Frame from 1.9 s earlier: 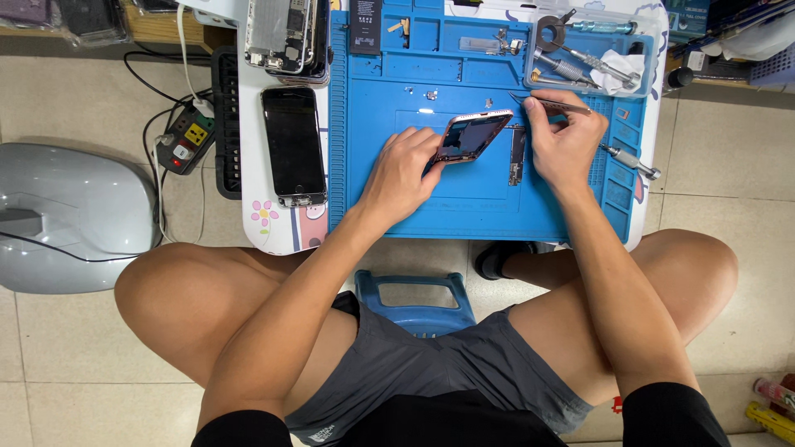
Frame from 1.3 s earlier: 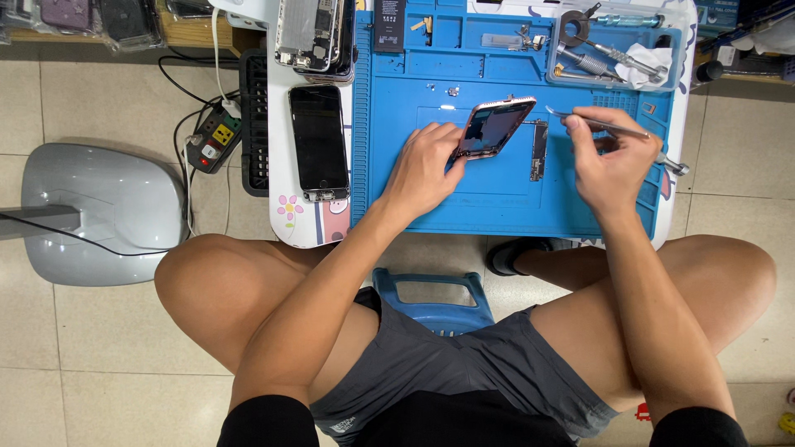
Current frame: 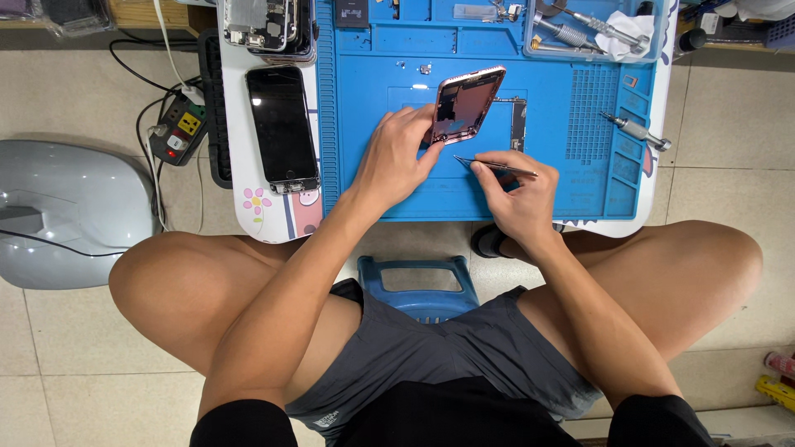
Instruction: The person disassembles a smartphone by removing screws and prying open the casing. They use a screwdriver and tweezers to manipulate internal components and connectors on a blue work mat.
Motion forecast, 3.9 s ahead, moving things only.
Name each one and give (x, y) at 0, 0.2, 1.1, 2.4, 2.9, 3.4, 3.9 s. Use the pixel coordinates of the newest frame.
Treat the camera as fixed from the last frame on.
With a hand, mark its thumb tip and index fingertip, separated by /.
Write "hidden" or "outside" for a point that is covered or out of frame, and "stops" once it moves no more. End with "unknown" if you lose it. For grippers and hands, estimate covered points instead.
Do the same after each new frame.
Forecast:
curved metal tweezers: (499, 168) (500, 168) (498, 169) (497, 169) (497, 170) (497, 170) (479, 167)

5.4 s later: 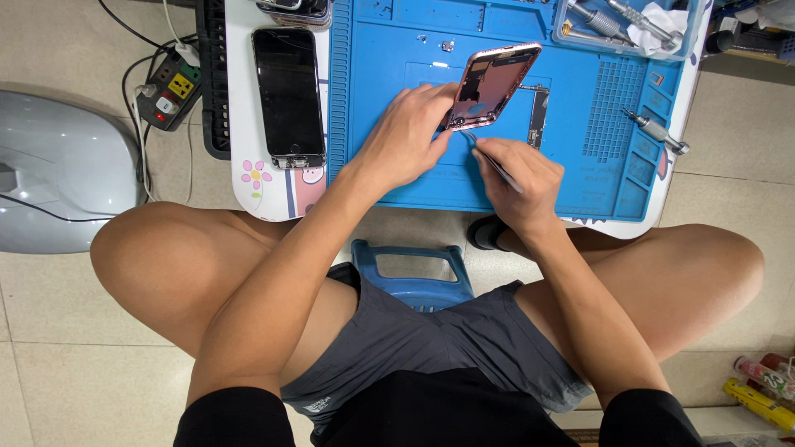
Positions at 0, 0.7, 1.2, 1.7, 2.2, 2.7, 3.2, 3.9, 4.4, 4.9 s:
pink smartphone rear housing: (491, 87) (488, 81) (487, 81) (487, 81) (487, 82) (487, 83) (489, 83) (462, 53) (374, 74) (373, 119)
curved metal tweezers: (492, 163) (494, 151) (496, 152) (500, 150) (499, 150) (501, 150) (500, 149) (545, 151) (504, 147) (471, 129)
left hand: (449, 128)/(469, 104) (451, 127)/(463, 105) (450, 127)/(463, 106) (450, 127)/(464, 105) (450, 127)/(466, 103) (450, 129)/(467, 101) (449, 129)/(469, 101) (461, 134)/(460, 110) (426, 144)/(404, 120) (423, 174)/(399, 149)
right hand: (479, 146)/(475, 144) (478, 141)/(478, 137) (482, 142)/(481, 140) (481, 141)/(480, 137) (483, 140)/(480, 138) (480, 140)/(480, 135) (482, 140)/(480, 136) (521, 140)/(521, 136) (483, 138)/(484, 133) (466, 130)/(460, 123)

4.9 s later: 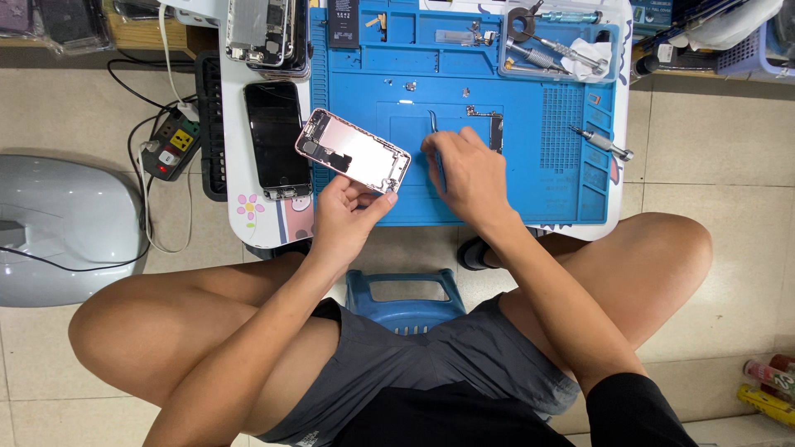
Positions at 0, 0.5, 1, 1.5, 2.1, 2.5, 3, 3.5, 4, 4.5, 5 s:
pink smartphone rear housing: (353, 151) (368, 156) (374, 155) (412, 150) stops
curved metal tweezers: (439, 154) (441, 153) (469, 121) (541, 119) (565, 137) (557, 132) stops
silver precision screwdriver: (569, 52) (569, 52) (569, 52) (569, 52) (569, 52) (569, 52) (569, 52) (567, 52) (613, 56) (535, 147) (506, 152)
left hand: (399, 196)/(378, 176) (412, 198)/(391, 179) (417, 198)/(396, 179) (456, 184)/(442, 176) (451, 197)/(452, 174) (446, 180)/(449, 161) (447, 174)/(456, 159) (446, 176)/(456, 161) (447, 176)/(457, 164) (449, 177)/(454, 167) (449, 177)/(452, 167)
right hand: (434, 156)/(427, 149) (436, 155)/(430, 149) (469, 135)/(460, 122) (529, 116)/(525, 115) (536, 161)/(549, 134) (552, 154)/(563, 124) (608, 112)/(604, 104) (565, 58)/(569, 42) (601, 60)/(615, 50) (521, 144)/(535, 140) (502, 141)/(502, 148)

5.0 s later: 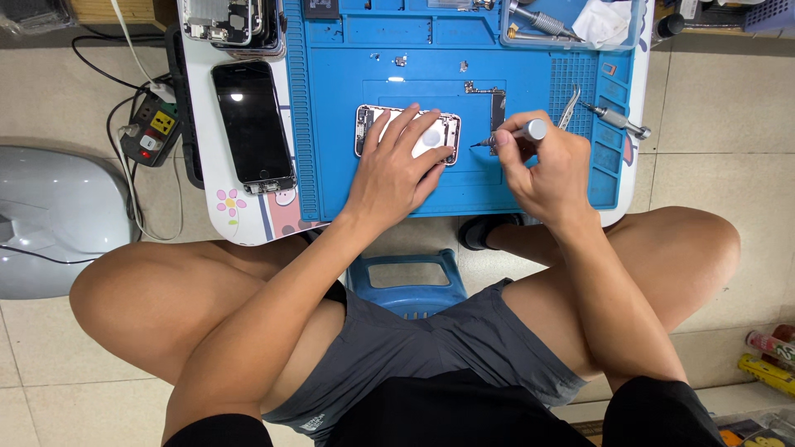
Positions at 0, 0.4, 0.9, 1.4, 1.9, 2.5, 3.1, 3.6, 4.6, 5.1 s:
silver precision screwdriver: (507, 138) (495, 145) (495, 145) (492, 153) (491, 149) (491, 149) (491, 151) (491, 150) (580, 98) (587, 87)
right hand: (503, 126)/(503, 132) (488, 137)/(489, 141) (487, 137)/(491, 141) (481, 145)/(505, 130) (487, 140)/(481, 127) (488, 142)/(484, 134) (483, 142)/(485, 135) (488, 143)/(487, 140) (601, 84)/(617, 83) (602, 81)/(615, 82)

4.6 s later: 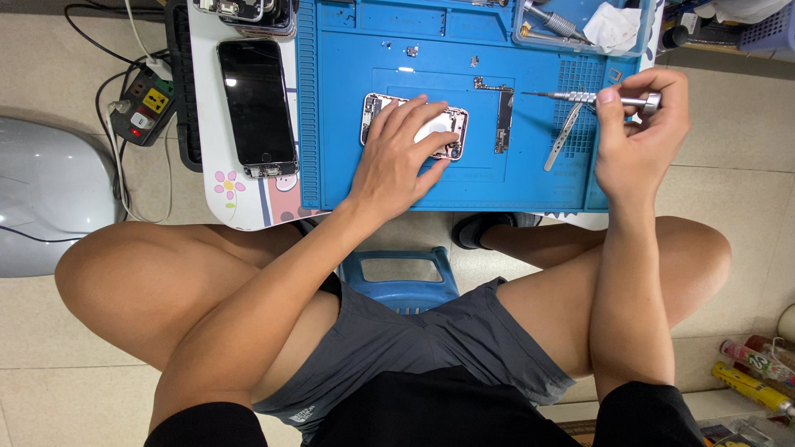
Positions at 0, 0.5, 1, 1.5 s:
left hand: (448, 156)/(456, 138) (448, 157)/(456, 138) (446, 156)/(455, 138) (493, 137)/(493, 106)
right hand: (611, 87)/(627, 86) (609, 85)/(621, 87) (597, 81)/(607, 81) (596, 81)/(599, 81)

